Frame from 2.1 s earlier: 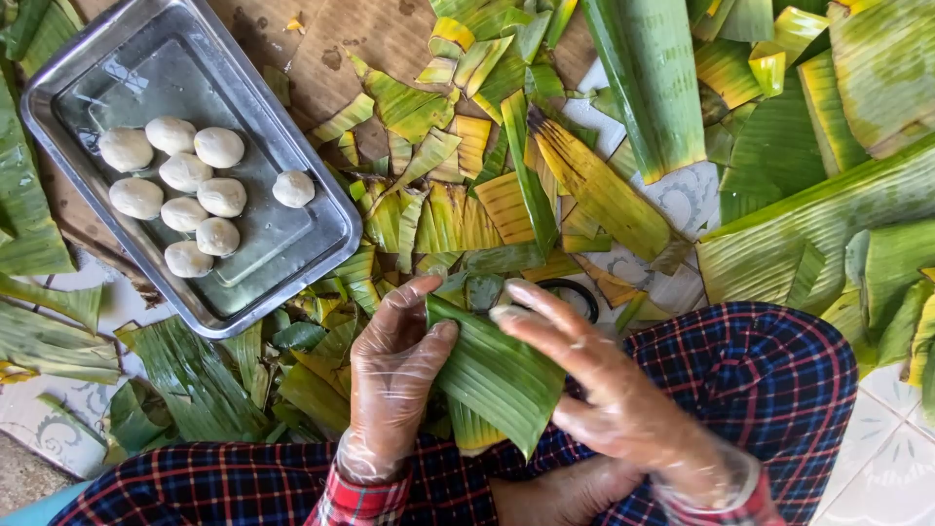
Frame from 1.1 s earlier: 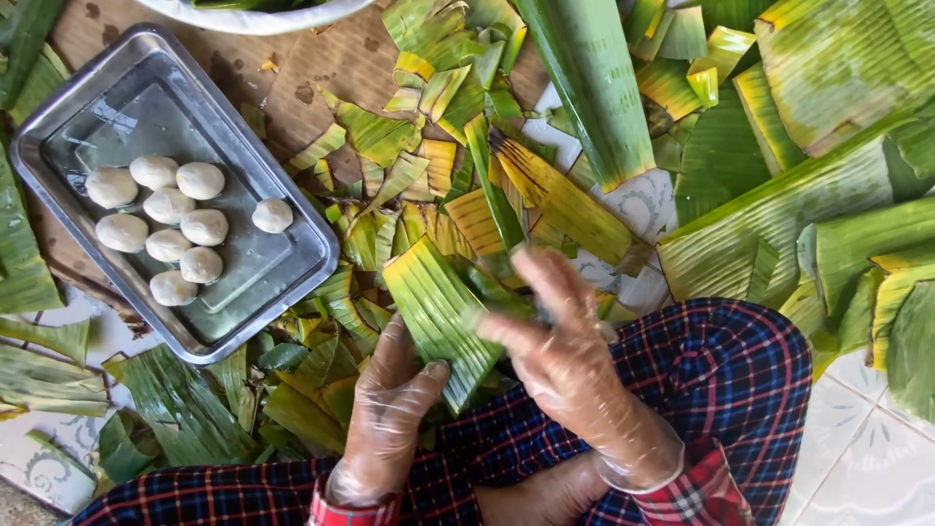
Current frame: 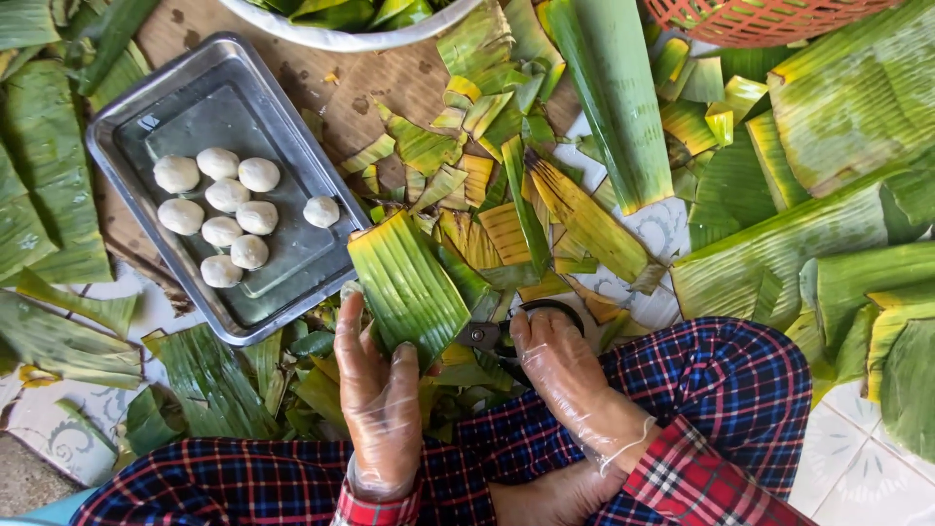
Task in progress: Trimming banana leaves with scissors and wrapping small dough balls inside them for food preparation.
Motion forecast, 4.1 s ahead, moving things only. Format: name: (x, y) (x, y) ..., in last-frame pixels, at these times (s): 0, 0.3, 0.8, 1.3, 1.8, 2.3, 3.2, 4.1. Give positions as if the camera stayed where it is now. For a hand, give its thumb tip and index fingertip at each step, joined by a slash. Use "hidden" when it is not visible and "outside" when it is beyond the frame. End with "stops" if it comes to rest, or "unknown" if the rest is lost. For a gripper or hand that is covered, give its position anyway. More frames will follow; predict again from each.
folded banana leaf wrapper: (409, 289) (367, 308) (381, 307) (437, 342) (479, 388) (484, 409) (378, 347) (410, 361)
black-handled scissors: (504, 338) (486, 347) (560, 411) (566, 399) (564, 400) (573, 405) (536, 371) (544, 382)
left hand: (411, 358)/(355, 293) (384, 373)/(391, 386) (401, 378)/(397, 382) (426, 407)/(445, 393) (436, 449)/(460, 450) (424, 463)/(457, 467) (407, 388)/(401, 407) (440, 407)/(428, 422)
right hand: (549, 347)/(530, 308) (536, 376)/(513, 322) (603, 475)/(566, 379) (597, 473)/(587, 420) (610, 485)/(585, 386) (609, 475)/(600, 425) (595, 461)/(553, 365) (579, 450)/(554, 380)

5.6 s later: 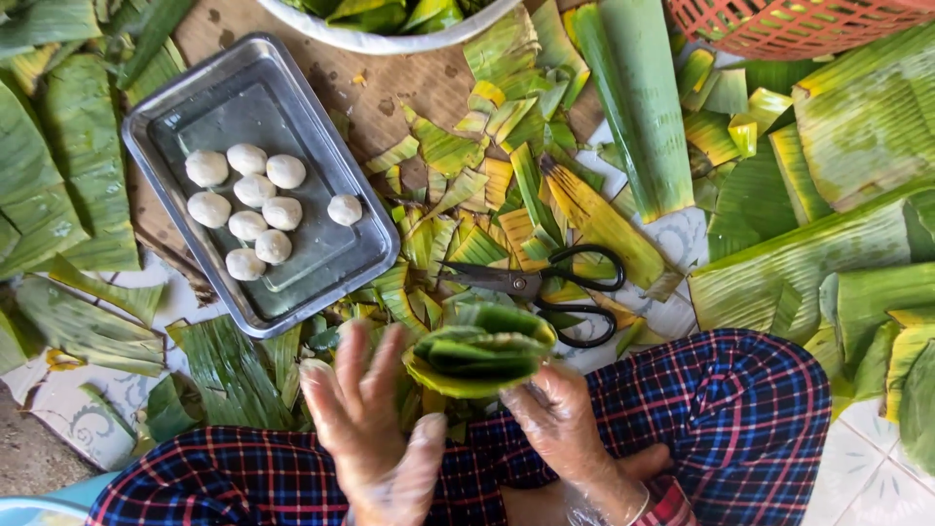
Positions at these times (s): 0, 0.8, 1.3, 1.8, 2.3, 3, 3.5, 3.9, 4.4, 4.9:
folded banana leaf wrapper: (479, 355) (469, 401) (474, 393) (472, 394) (478, 397) (445, 390) (458, 406) (507, 397) (539, 407) (524, 401)
left hand: (443, 424)/(317, 370) (462, 444)/(441, 399) (450, 446)/(445, 424) (460, 446)/(449, 423) (472, 449)/(462, 435) (442, 423)/(427, 400) (482, 434)/(482, 401) (526, 463)/(528, 413) (429, 459)/(446, 432) (309, 197)/(293, 154)
right hand: (497, 390)/(492, 368) (483, 396)/(478, 367) (495, 388)/(495, 357) (494, 382)/(498, 355) (491, 389)/(490, 353) (492, 384)/(491, 359) (521, 355)/(505, 362) (540, 364)/(522, 322) (547, 343)/(532, 307) (536, 341)/(520, 311)

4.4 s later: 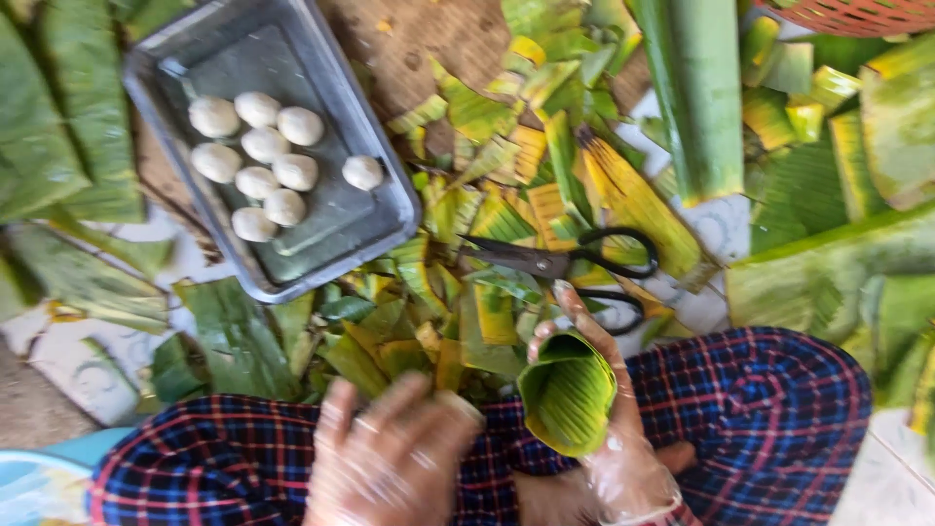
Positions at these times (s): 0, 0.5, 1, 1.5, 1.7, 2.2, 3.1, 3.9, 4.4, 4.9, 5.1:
folded banana leaf wrapper: (567, 394) (550, 387) (545, 392) (528, 401) (532, 384) (528, 378) (527, 374) (478, 332) (472, 323) stops
white dough ball: (299, 126) (312, 129) (354, 242) (342, 240) (342, 240) (342, 240) (333, 239) (337, 243) (340, 246) (349, 237) (351, 238)
left hand: (450, 442)/(471, 416) (331, 155)/(316, 106) (356, 237)/(358, 210) (420, 349)/(425, 322) (558, 446)/(525, 385) (519, 473)/(538, 417) (335, 239)/(322, 208) (328, 237)/(343, 215) (320, 265)/(334, 191) (350, 255)/(349, 215) (346, 264)/(363, 219)
right hand: (581, 329)/(566, 288) (568, 325)/(551, 291) (563, 324)/(540, 288) (549, 326)/(534, 295) (551, 319)/(538, 290) (535, 337)/(544, 294) (551, 320)/(545, 279) (497, 277)/(498, 251) (493, 268)/(491, 248) (483, 269)/(480, 248) (487, 269)/(481, 250)

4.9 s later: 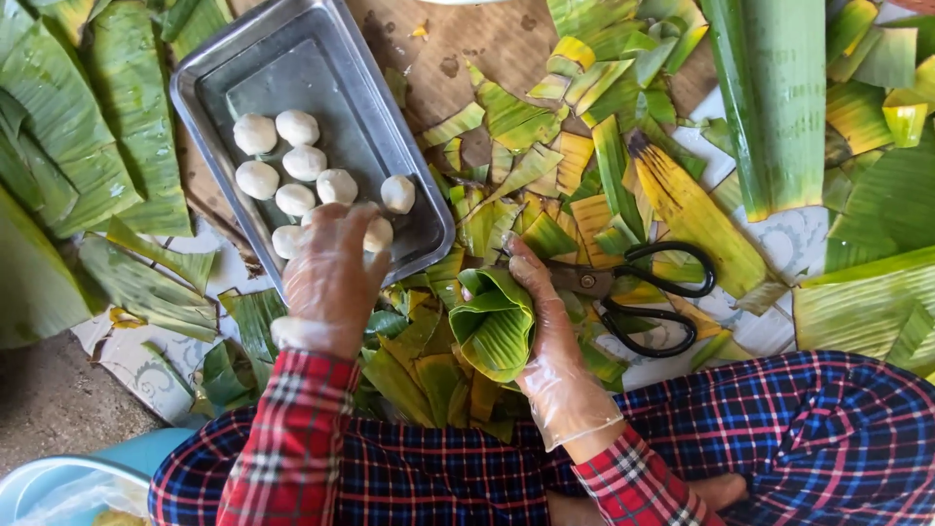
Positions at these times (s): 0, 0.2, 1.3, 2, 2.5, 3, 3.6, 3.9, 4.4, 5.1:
folded banana leaf wrapper: (492, 324) (498, 322) (467, 373) (482, 445) (496, 433) (487, 431) (467, 454) (494, 421) (478, 387) (518, 399)
white dough ball: (375, 234) (378, 234) hidden (487, 437) (499, 426) (496, 417) (467, 444) (505, 403) (503, 389) hidden
left hand: (376, 252)/(375, 211) (373, 261)/(390, 214) (460, 402)/(444, 340) (459, 413)/(483, 371) (451, 409)/(426, 336) (480, 447)/(464, 379) (445, 438)/(461, 402) (482, 502)/(450, 404) (498, 423)/(487, 411) (497, 430)/(463, 352)
right hand: (514, 267)/(511, 244) (518, 267)/(512, 246) (512, 357)/(495, 312) (473, 443)/(478, 381) (483, 418)/(491, 363) (478, 394)/(505, 357) (449, 444)/(450, 378) (467, 404)/(493, 357) (467, 388)/(498, 350) (530, 405)/(514, 383)

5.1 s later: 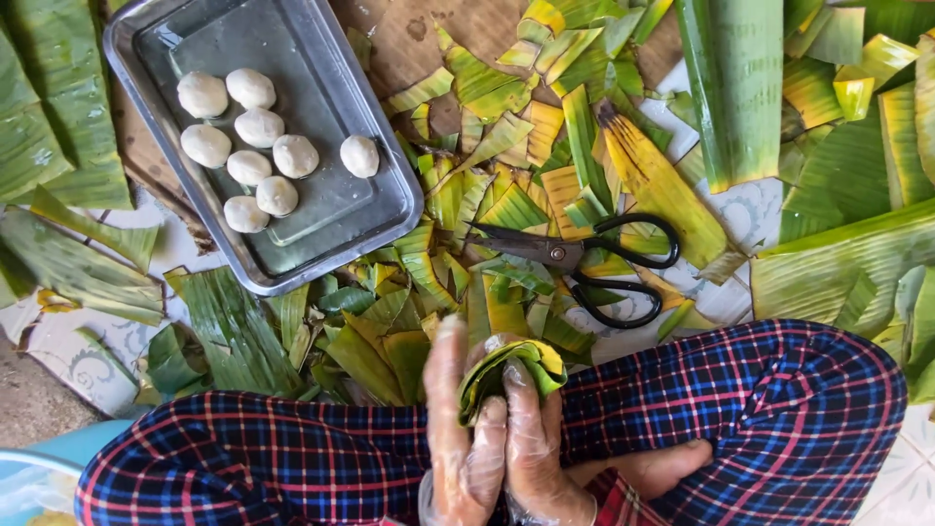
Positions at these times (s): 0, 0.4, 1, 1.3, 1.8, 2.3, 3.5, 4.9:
folded banana leaf wrapper: (508, 376) (515, 374) (493, 377) (504, 362) (493, 358) (462, 356) (502, 378) (473, 359)
left hand: (496, 408)/(456, 331) (513, 413)/(525, 357) (482, 398)/(493, 373) (489, 402)/(517, 344) (463, 374)/(465, 310) (448, 372)/(423, 314) (480, 371)/(485, 326) (472, 377)/(471, 315)
right hand: (517, 381)/(499, 361) (513, 392)/(522, 355) (485, 393)/(478, 370) (489, 402)/(507, 360) (479, 398)/(484, 361) (450, 388)/(443, 321) (486, 412)/(488, 371) (495, 418)/(490, 376)

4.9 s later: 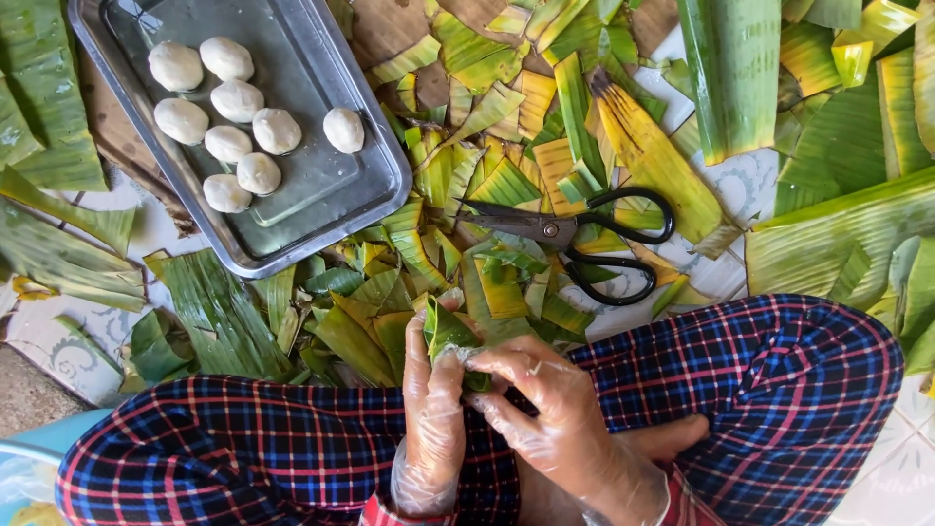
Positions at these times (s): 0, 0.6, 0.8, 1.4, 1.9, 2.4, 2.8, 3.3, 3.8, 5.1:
folded banana leaf wrapper: (456, 345) (487, 359) (489, 373) (502, 400) (525, 355) (531, 328) (500, 337) (499, 341) (514, 341) (505, 315)
left hand: (455, 363)/(453, 300) (497, 383)/(469, 303) (490, 390)/(468, 305) (492, 384)/(496, 300) (518, 412)/(503, 301) (520, 377)/(529, 394) (502, 369)/(476, 302) (504, 372)/(481, 307) (514, 369)/(493, 312) (514, 336)/(454, 247)
right hand: (479, 404)/(472, 362) (490, 380)/(476, 328) (506, 385)/(480, 356) (512, 433)/(485, 369) (530, 365)/(534, 330) (548, 335)/(568, 306) (533, 368)/(517, 323) (505, 367)/(522, 313) (521, 360)/(528, 315) (506, 313)/(485, 280)

